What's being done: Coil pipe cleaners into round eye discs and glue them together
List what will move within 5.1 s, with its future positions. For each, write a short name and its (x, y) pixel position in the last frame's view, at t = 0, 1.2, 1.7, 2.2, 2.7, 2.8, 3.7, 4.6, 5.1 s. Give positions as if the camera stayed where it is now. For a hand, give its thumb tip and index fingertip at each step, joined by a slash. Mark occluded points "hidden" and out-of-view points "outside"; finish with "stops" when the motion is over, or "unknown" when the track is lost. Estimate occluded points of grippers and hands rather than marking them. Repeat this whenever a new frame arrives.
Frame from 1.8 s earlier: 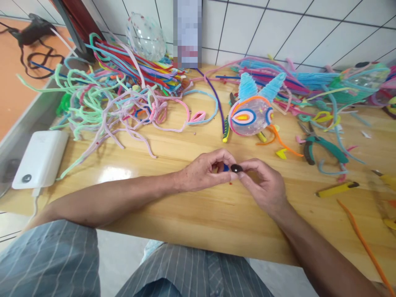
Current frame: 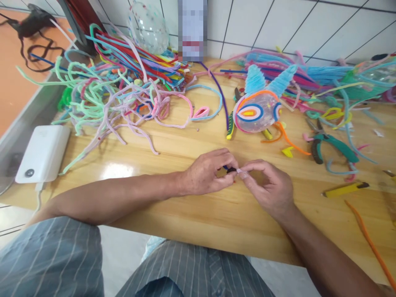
black pipe cleaner: (231, 170) hidden (235, 171) (247, 165) (243, 171) (244, 172) (243, 166) (245, 171) (243, 170)
short white pipe cleaner piece: (239, 172) (242, 176) (247, 171) (252, 165) (257, 168) (259, 169) hidden (250, 177) (251, 173)
left hand: (236, 175)/(236, 173) (240, 181)/(236, 185) (238, 177)/(239, 173) (243, 171)/(238, 184) (241, 179)/(247, 170) (243, 179)/(248, 172) (242, 171)/(239, 180) (237, 179)/(235, 178) (241, 178)/(238, 176)
right hand: (241, 173)/(240, 171) (242, 171)/(242, 178) (247, 168)/(245, 172) (252, 170)/(252, 169) (249, 170)/(246, 165) (248, 172)/(245, 169) (245, 168)/(245, 171) (247, 174)/(247, 182) (245, 174)/(241, 177)

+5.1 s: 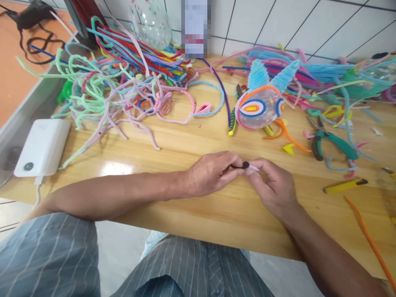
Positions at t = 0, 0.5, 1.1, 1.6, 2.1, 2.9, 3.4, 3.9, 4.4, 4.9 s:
black pipe cleaner: (244, 165) (245, 168) (248, 173) (247, 171) (240, 173) (241, 178) (240, 181) (240, 177) (242, 164) (238, 170)
short white pipe cleaner piece: (253, 168) (253, 171) (251, 184) (249, 182) hidden hidden hidden hidden hidden hidden
left hand: (243, 173)/(240, 171) (250, 176)/(239, 178) (249, 180)/(241, 179) (248, 176)/(239, 185) (251, 169)/(239, 180) (253, 176)/(240, 184) (253, 172)/(241, 180) (254, 172)/(239, 176) (247, 156)/(239, 159) (249, 159)/(238, 162)
right hand: (247, 169)/(243, 172) (248, 172)/(246, 176) (248, 176)/(246, 189) (247, 176)/(252, 189) (254, 166)/(258, 177) (254, 173)/(259, 186) (299, 144)/(294, 153) unknown

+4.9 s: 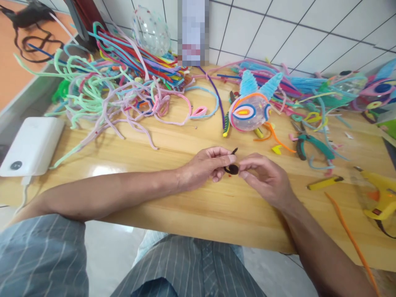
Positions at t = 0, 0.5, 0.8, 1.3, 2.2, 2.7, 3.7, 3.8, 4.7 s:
black pipe cleaner: (233, 167) (242, 171) (240, 173) (239, 172) (239, 173) (237, 166) (237, 172) (237, 171) (234, 176)
left hand: (242, 157)/(232, 160) (240, 165)/(237, 165) (238, 167)/(236, 168) (238, 170)/(238, 171) (237, 169)/(233, 174) (236, 162)/(235, 166) (236, 168)/(233, 172) (237, 168)/(234, 171) (234, 172)/(232, 176)
right hand: (241, 173)/(238, 166) (240, 168)/(243, 170) (237, 171)/(242, 170) (236, 169)/(239, 164) (240, 168)/(240, 168) (237, 160)/(241, 163) (237, 168)/(241, 170) (238, 165)/(241, 166) (237, 169)/(238, 173)

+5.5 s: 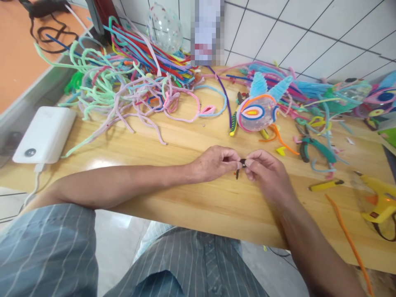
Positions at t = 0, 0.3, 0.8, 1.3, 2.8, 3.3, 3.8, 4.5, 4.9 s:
left hand: (243, 166)/(238, 170) (237, 171)/(236, 175) (244, 165)/(238, 168) (236, 171)/(236, 176) (240, 170)/(236, 172) (243, 167)/(237, 169) (245, 164)/(238, 164) (236, 169)/(238, 173) (245, 167)/(240, 168)
right hand: (245, 161)/(247, 161) (241, 169)/(243, 170) (244, 160)/(247, 163) (241, 168)/(243, 171) (243, 168)/(244, 171) (243, 164)/(246, 168) (244, 161)/(247, 163) (243, 168)/(244, 173) (245, 161)/(249, 166)

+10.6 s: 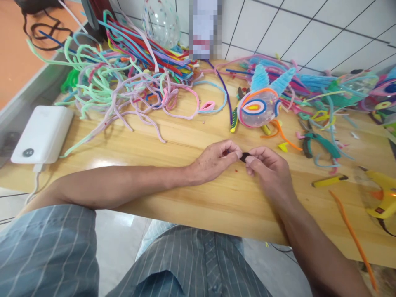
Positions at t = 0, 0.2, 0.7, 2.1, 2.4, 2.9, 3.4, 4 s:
left hand: (240, 154)/(239, 158) (240, 155)/(239, 158) (240, 153)/(239, 155) (246, 157)/(243, 153) (246, 157)/(243, 154) (241, 157)/(246, 156) (245, 154)/(248, 151) (245, 157)/(246, 150)
right hand: (244, 158)/(247, 158) (244, 158)/(247, 158) (241, 159)/(244, 159) (248, 154)/(251, 153) (247, 154)/(251, 153) (245, 156)/(248, 155) (250, 153)/(256, 151) (247, 157)/(251, 154)

